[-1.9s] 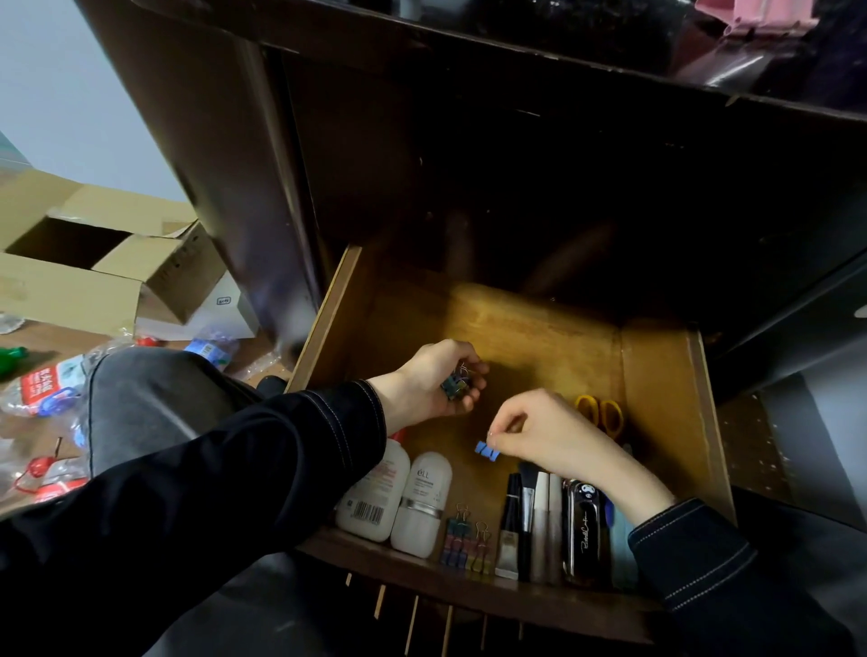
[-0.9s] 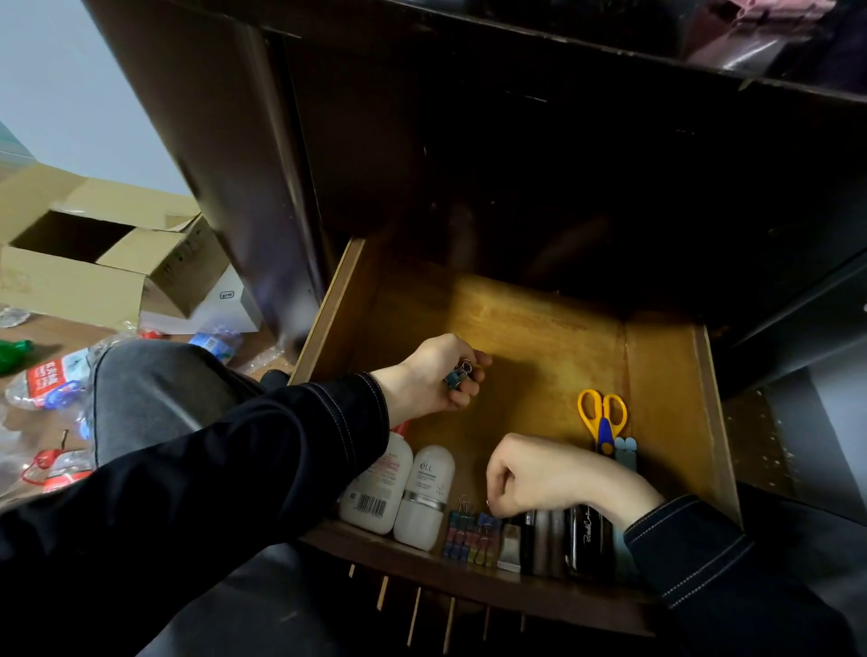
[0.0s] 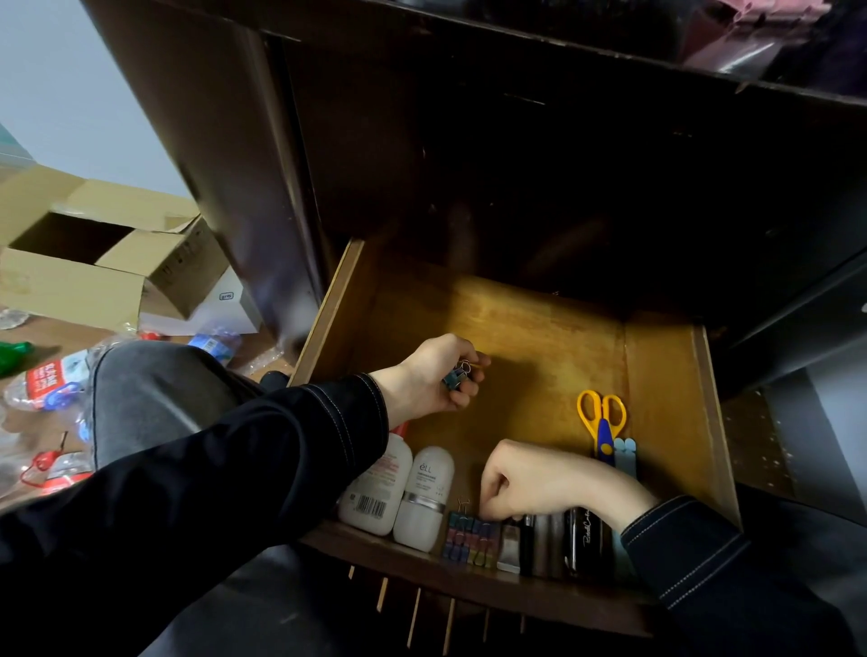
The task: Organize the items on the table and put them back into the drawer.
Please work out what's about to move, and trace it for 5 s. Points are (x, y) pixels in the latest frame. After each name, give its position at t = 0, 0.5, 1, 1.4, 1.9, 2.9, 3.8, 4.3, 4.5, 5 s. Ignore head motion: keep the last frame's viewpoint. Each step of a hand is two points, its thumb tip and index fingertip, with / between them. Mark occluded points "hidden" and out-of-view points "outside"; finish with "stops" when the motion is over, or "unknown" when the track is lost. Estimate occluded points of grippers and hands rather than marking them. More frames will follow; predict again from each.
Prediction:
small teal binder clip: (454, 379) (454, 378) (455, 381) (475, 391) (503, 373) (463, 507) stops
small blue binder clip: hidden hidden hidden hidden (472, 380) (459, 368) (480, 390) (511, 397) (499, 482) (489, 501)
left hand: (472, 365)/(485, 368) (471, 364)/(485, 367) (468, 359)/(486, 365) (524, 389)/(497, 374) (493, 365)/(501, 377) (465, 361)/(484, 363) (494, 360)/(504, 383) (481, 339)/(495, 371) (479, 347)/(494, 368) (481, 355)/(494, 371)
right hand: (481, 509)/(489, 517) (478, 484)/(479, 498) (494, 450)/(473, 466) (486, 389)/(486, 398) (519, 363)/(509, 373) (466, 494)/(467, 496) (492, 382)/(495, 384) (515, 387)/(517, 395) (493, 465)/(497, 471) (495, 487)/(494, 491)

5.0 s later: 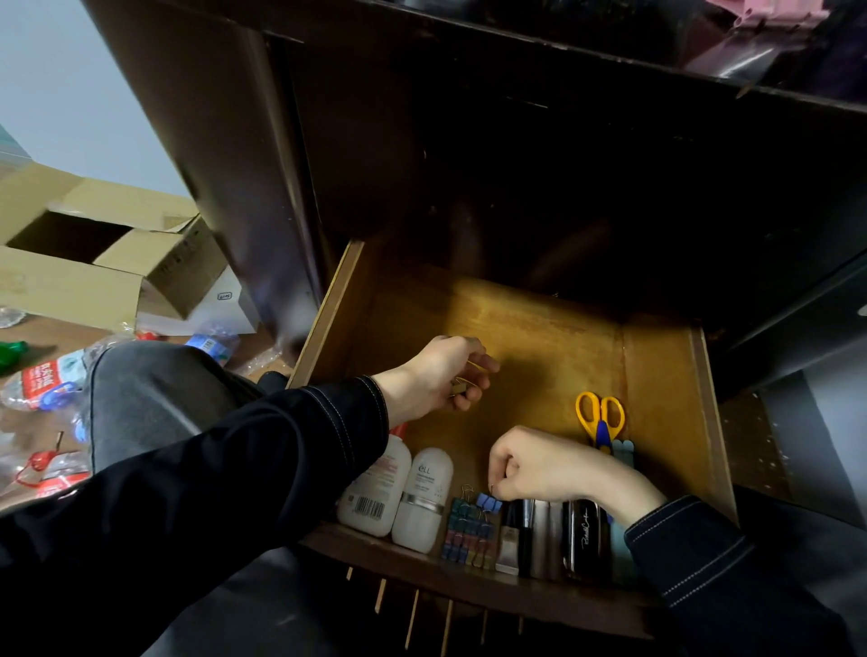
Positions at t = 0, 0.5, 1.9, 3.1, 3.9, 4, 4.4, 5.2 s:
small yellow binder clip: (459, 387) (460, 388) (459, 387) (495, 405) (508, 398) (500, 429) (479, 491) (476, 498)
left hand: (480, 357)/(493, 373) (481, 359)/(494, 375) (479, 358)/(493, 374) (497, 379)/(512, 394) (485, 382)/(489, 380) (469, 375)/(480, 374) (453, 392)/(455, 392) (458, 390)/(454, 391)
right hand: (494, 489)/(493, 492) (489, 502)/(491, 507) (490, 501)/(486, 506) (501, 385)/(499, 395) (512, 383)/(512, 394) (498, 413)/(502, 424) (480, 477)/(485, 482) (478, 482)/(482, 490)

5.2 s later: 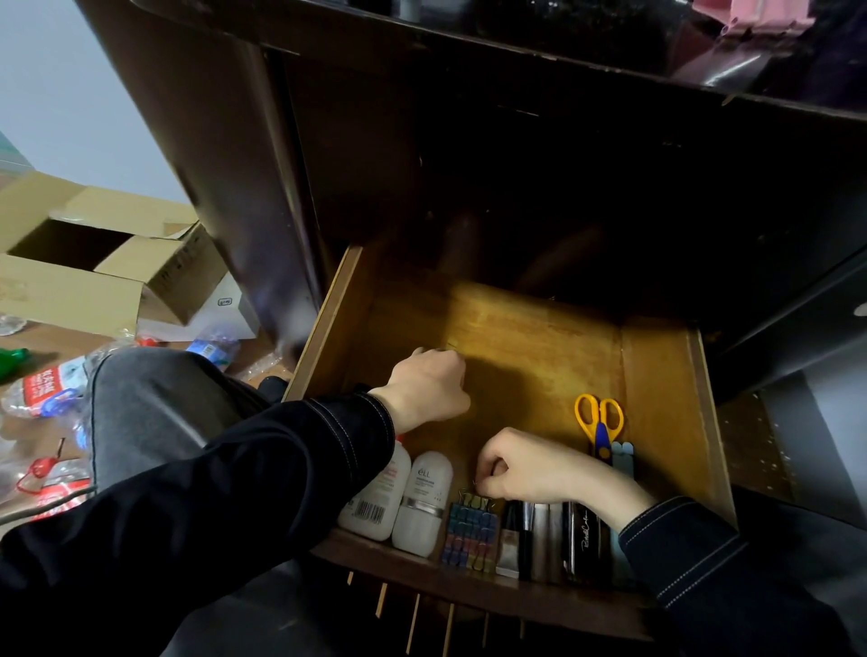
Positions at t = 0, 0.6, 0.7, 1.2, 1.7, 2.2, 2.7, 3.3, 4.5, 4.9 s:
small clear bottle with white cap: hidden hidden hidden outside outside hidden hidden outside (445, 373) (439, 370)
round black compact with pink lid: hidden hidden hidden outside outside outside outside outside (479, 351) (474, 343)
large pink binder clip: (761, 15) (761, 15) (761, 15) (761, 15) (761, 15) (761, 15) (761, 15) (741, 6) (506, 428) (483, 454)
left hand: (457, 393)/(453, 394) (456, 391)/(452, 396) (458, 388)/(460, 389) (499, 328)/(504, 323) outside outside outside outside (475, 331)/(467, 349) (470, 325)/(463, 337)
right hand: (477, 485)/(481, 493) (476, 457)/(493, 476) (478, 437)/(489, 457) (527, 325)/(527, 339) outside outside outside outside (500, 402)/(498, 411) (481, 417)/(483, 426)

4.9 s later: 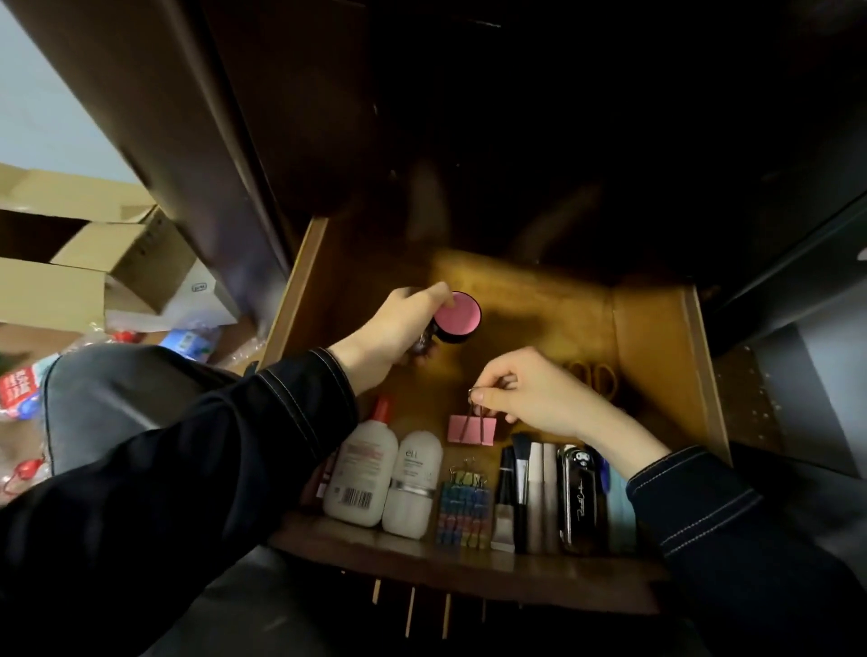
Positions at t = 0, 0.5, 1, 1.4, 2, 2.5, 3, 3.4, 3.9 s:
small clear bottle with white cap: (421, 345) (419, 348) (428, 353) (435, 358) (446, 364) hidden hidden hidden (441, 363)
round black compact with pink lid: (457, 316) (457, 321) (463, 330) (463, 331) (496, 350) (549, 400) (560, 416) (562, 418) (568, 420)
large pink binder clip: (471, 429) (470, 446) (471, 459) stops
left hand: (450, 296)/(444, 310) (451, 302)/(445, 311) (459, 310)/(449, 322) (457, 312)/(448, 320) (491, 338)/(486, 352) (463, 333)/(469, 342) (459, 334)/(472, 342) (457, 335)/(471, 343) (450, 342)/(475, 344)
right hand: (467, 393)/(469, 402) (469, 408)/(471, 419) (466, 420)/(473, 435) (460, 424)/(468, 437) (504, 342)/(505, 323) (557, 387)/(545, 379) (565, 390)/(550, 387) (567, 409)/(547, 396) (569, 395)/(547, 390)

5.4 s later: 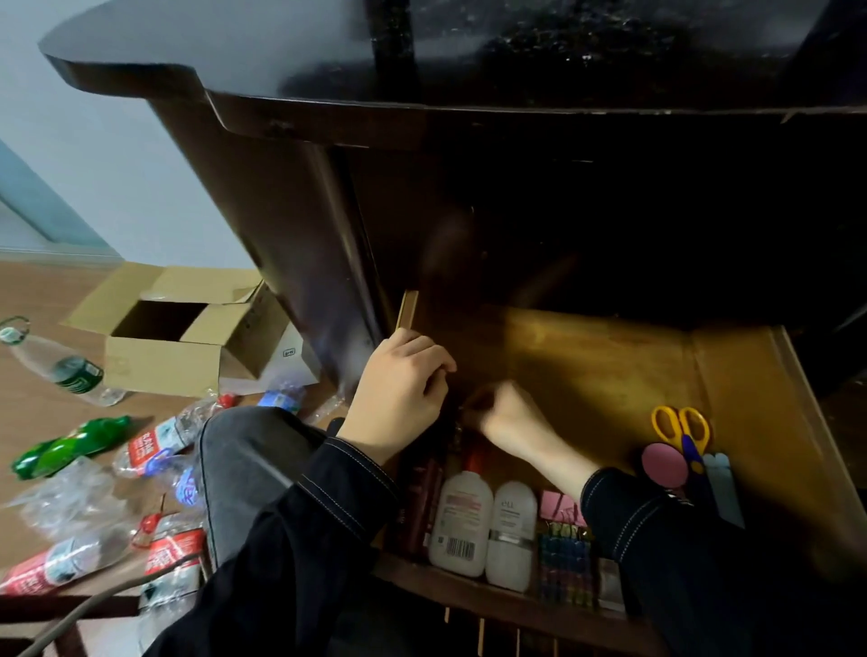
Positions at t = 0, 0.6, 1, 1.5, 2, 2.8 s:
small clear bottle with white cap: hidden (453, 458) (457, 469) (465, 490) (465, 490) hidden
wooden drawer: (596, 467) (596, 467) (596, 467) (599, 473) (599, 418) (586, 338)
left hand: (433, 374)/(447, 371) (431, 376)/(447, 373) (465, 416)/(477, 411) (566, 649)/(540, 590) (565, 518)/(540, 486) (526, 372)/(422, 347)
right hand: (455, 411)/(460, 408) (450, 430)/(459, 422) (500, 425)/(505, 429) outside/(646, 619) (641, 532)/(630, 494) (657, 389)/(787, 376)

